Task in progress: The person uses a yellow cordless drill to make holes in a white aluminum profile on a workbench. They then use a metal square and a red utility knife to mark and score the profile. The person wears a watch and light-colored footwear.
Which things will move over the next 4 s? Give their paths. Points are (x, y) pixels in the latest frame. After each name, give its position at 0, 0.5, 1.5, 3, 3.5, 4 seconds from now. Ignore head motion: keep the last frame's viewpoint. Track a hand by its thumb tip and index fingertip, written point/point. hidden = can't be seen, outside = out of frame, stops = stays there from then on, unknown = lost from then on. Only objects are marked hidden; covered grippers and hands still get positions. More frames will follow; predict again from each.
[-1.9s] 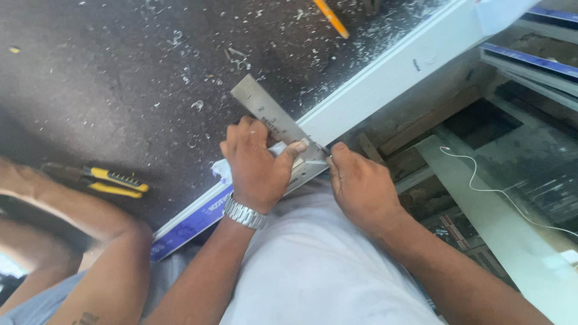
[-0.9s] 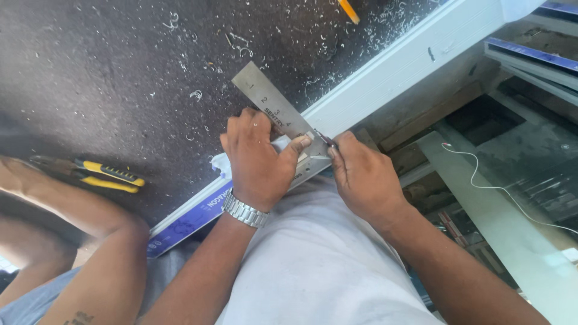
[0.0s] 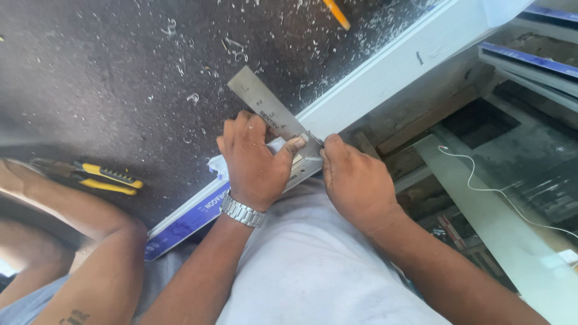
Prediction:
metal try square: (279, 120) (280, 122) (278, 122) hidden hidden (273, 60)
red utility knife: (321, 144) (324, 150) (321, 142) hidden (359, 99) (448, 6)
right hand: (323, 156)/(332, 153) (330, 159)/(339, 157) (322, 151)/(332, 154) (326, 152)/(332, 139) (356, 106)/(362, 98) (462, 19)/(441, 12)

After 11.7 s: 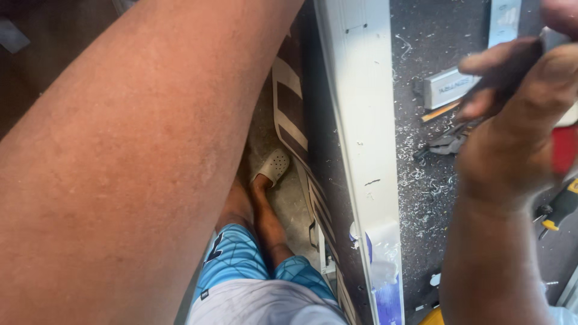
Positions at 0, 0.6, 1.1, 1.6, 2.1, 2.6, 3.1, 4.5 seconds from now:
metal try square: (492, 56) (492, 56) (373, 99) (361, 105) (366, 123) (362, 173) (373, 220) (367, 98)
red utility knife: (564, 117) (529, 45) (390, 161) (389, 207) (393, 216) (392, 257) (396, 314) (380, 213)
right hand: (529, 65)/(523, 42) (502, 61)/(545, 34) (358, 161)/(395, 131) (339, 204)/(379, 181) (350, 211)/(387, 194) (337, 276)/(385, 238) outside/(382, 314) (350, 207)/(373, 193)

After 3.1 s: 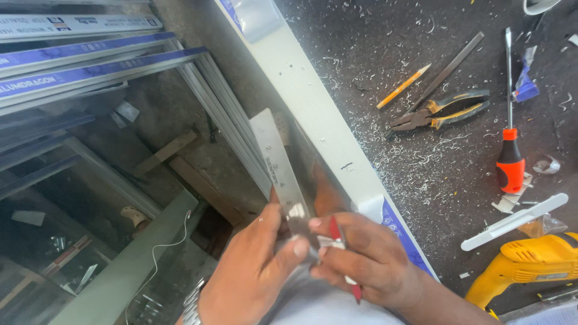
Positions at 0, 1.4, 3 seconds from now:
metal try square: (289, 194) (294, 117) (360, 15)
red utility knife: (344, 255) (352, 189) (332, 128)
left hand: (304, 249)/(293, 226) (287, 97)/(257, 104) unknown
right hand: (314, 278)/(322, 253) (334, 187)/(338, 175) (347, 147)/(343, 110)

